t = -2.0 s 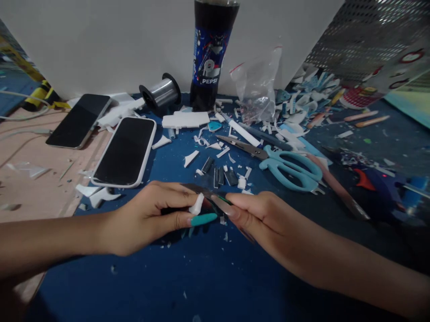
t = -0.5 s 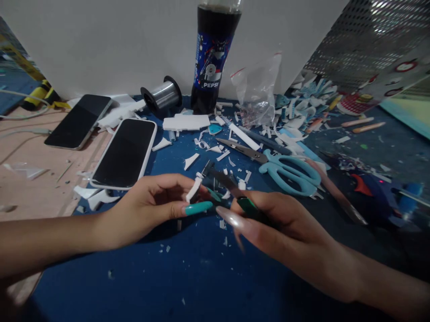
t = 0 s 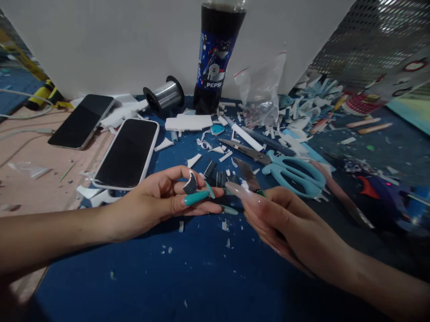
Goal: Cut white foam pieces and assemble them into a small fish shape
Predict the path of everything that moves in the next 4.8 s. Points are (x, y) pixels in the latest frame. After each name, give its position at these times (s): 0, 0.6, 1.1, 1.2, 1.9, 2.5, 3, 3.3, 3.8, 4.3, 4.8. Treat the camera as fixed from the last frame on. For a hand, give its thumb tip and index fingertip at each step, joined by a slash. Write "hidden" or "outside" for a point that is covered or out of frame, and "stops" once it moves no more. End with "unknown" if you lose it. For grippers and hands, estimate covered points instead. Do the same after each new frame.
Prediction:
small white and gray foam piece: (191, 184) (195, 189) (197, 203) (196, 206) (196, 218) (201, 236) (206, 218) (208, 216) (207, 219) (201, 207) (201, 203)
green-handled craft knife: (257, 189) (250, 183) (232, 199) (230, 200) (231, 206) (226, 212) (257, 188) (242, 196) (238, 190) (242, 185) (229, 198)
left hand: (199, 198)/(205, 185) (200, 204)/(214, 194) (200, 215)/(219, 211) (202, 218)/(221, 214) (202, 230)/(227, 236) (205, 251)/(235, 261) (203, 236)/(227, 226) (206, 230)/(220, 214) (210, 242)/(223, 209) (203, 229)/(211, 198) (205, 224)/(219, 198)
right hand: (245, 191)/(282, 232) (240, 188)/(250, 230) (240, 194)/(245, 213) (237, 196)/(237, 212) (235, 195)/(249, 220) (232, 198)/(242, 222) (268, 177)/(263, 214) (224, 204)/(244, 219) (226, 196)/(241, 218) (245, 198)/(247, 234) (234, 206)/(264, 246)

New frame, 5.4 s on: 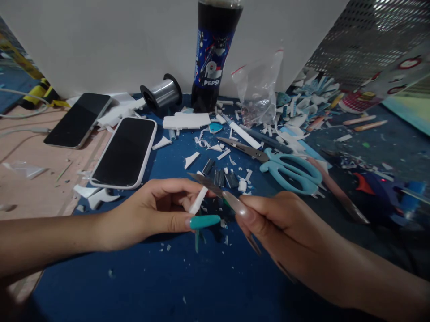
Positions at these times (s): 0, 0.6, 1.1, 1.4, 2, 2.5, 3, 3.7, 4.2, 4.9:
small white and gray foam piece: (198, 201) (197, 202) (197, 205) (192, 195) (194, 199) (194, 200) (195, 204) (196, 209) (196, 210) (197, 214)
green-handled craft knife: (224, 196) (223, 196) (220, 197) (220, 197) (222, 195) (222, 198) (219, 199) (216, 209) (215, 210) (212, 215)
left hand: (205, 222)/(217, 198) (201, 223)/(220, 202) (199, 223)/(222, 212) (196, 213)/(213, 199) (197, 217)/(214, 196) (200, 216)/(217, 199) (200, 219)/(219, 206) (206, 223)/(223, 211) (202, 224)/(220, 209) (199, 227)/(217, 218)
right hand: (227, 203)/(261, 239) (225, 204)/(258, 237) (224, 206)/(254, 242) (224, 207)/(253, 242) (227, 207)/(253, 240) (225, 208)/(251, 236) (220, 210)/(249, 244) (213, 213)/(244, 251) (213, 216)/(244, 261) (211, 220)/(241, 266)

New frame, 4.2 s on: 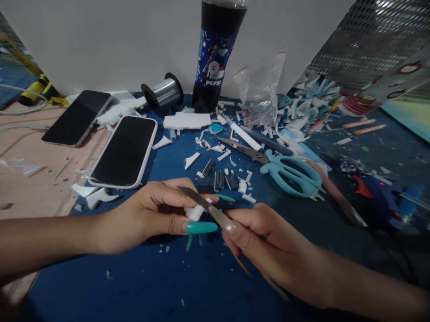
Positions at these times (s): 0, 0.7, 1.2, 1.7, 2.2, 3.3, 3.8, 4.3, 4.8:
green-handled craft knife: (215, 212) (212, 216) (210, 218) (215, 211) (212, 218) (209, 220) (207, 224) (228, 215) (226, 207)
left hand: (202, 226)/(221, 211) (198, 229)/(218, 220) (201, 230)/(218, 224) (200, 224)/(215, 214) (202, 225)/(210, 224) (203, 222)/(210, 215) (203, 224)/(220, 204) (201, 228)/(221, 217) (205, 239)/(214, 207)
right hand: (214, 218)/(244, 263) (211, 222)/(241, 269) (207, 222)/(234, 267) (216, 217)/(244, 262) (210, 221)/(243, 272) (208, 224)/(241, 273) (206, 224)/(240, 274) (228, 221)/(255, 275) (216, 241)/(215, 232)

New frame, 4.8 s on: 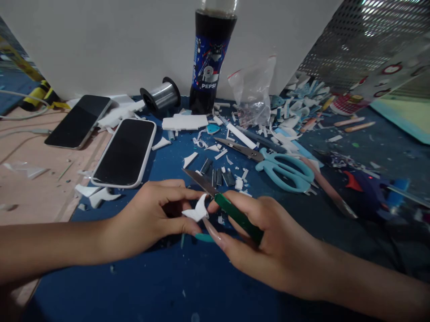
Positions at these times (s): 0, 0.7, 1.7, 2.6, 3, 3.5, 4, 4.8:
small white and gray foam piece: (198, 210) (196, 211) (189, 176) (197, 183) (195, 189) (198, 195) (199, 208) (197, 213)
green-handled craft knife: (222, 201) (222, 208) (274, 142) (234, 175) (228, 185) (221, 197) (220, 201) (220, 204)
left hand: (204, 232)/(212, 202) (203, 228)/(211, 203) (197, 185)/(199, 174) (195, 194)/(202, 185) (198, 200)/(204, 186) (200, 210)/(198, 203) (202, 217)/(203, 215) (198, 222)/(197, 219)
right hand: (214, 232)/(213, 226) (218, 229)/(222, 231) (253, 150)/(265, 135) (232, 179)/(223, 177) (228, 186)/(227, 196) (220, 194)/(218, 201) (220, 195)/(217, 205) (224, 199)/(219, 211)

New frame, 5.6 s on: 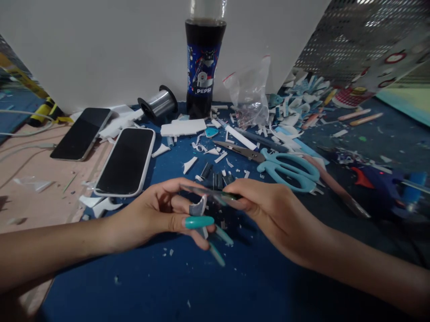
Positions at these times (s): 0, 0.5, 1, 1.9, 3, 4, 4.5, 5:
small white and gray foam piece: (198, 207) (192, 196) (191, 199) (193, 201) hidden (186, 198) stops
green-handled craft knife: (226, 196) (235, 171) (230, 180) (223, 198) (243, 166) (243, 174) stops
gray marker pen: (263, 142) (263, 142) (263, 142) (263, 142) (269, 139) (267, 159) hidden (251, 225)
translucent marker cap: hidden hidden hidden hidden hidden hidden (155, 286) (160, 264)
left hand: (200, 220)/(210, 196) (199, 208)/(199, 180) (200, 214)/(176, 190) (198, 214)/(173, 200) (184, 209)/(198, 188) (151, 227)/(158, 208) (161, 303)/(171, 263) (161, 271)/(158, 246)
right hand: (229, 195)/(227, 212) (235, 181)/(232, 205) (226, 180)/(216, 205) (216, 194)/(239, 236) (243, 162)/(246, 159) (239, 176)/(253, 140) unknown

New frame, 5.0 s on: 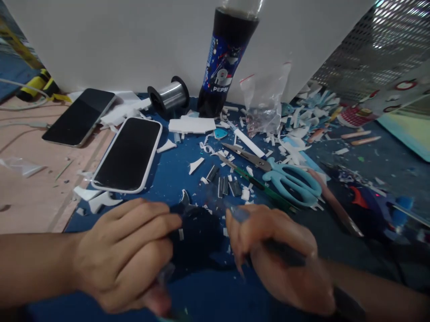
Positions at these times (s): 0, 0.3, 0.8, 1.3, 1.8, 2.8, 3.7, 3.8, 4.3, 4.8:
gray marker pen: hidden (240, 196) (240, 198) (223, 194) (225, 196) (230, 195) (231, 199) (229, 198) (234, 203) (239, 203)
translucent marker cap: (165, 274) (170, 202) (166, 264) (170, 264) (170, 266) hidden hidden hidden hidden hidden
left hand: (167, 283)/(162, 251) (184, 218)/(177, 203) (165, 255)/(158, 253) (160, 249)/(161, 248) (160, 247)/(161, 248) (160, 242)/(163, 247) (161, 246)/(163, 250) (160, 243)/(161, 249) (163, 238)/(163, 247) (158, 245)/(161, 248)
right hand: (264, 246)/(240, 264) (255, 178)/(221, 183) (221, 185)/(229, 201) (209, 192)/(222, 208) (212, 192)/(223, 212) (216, 185)/(231, 213) (211, 191)/(235, 221) (212, 189)/(235, 220) (214, 190)/(235, 221) (216, 192)/(242, 225)

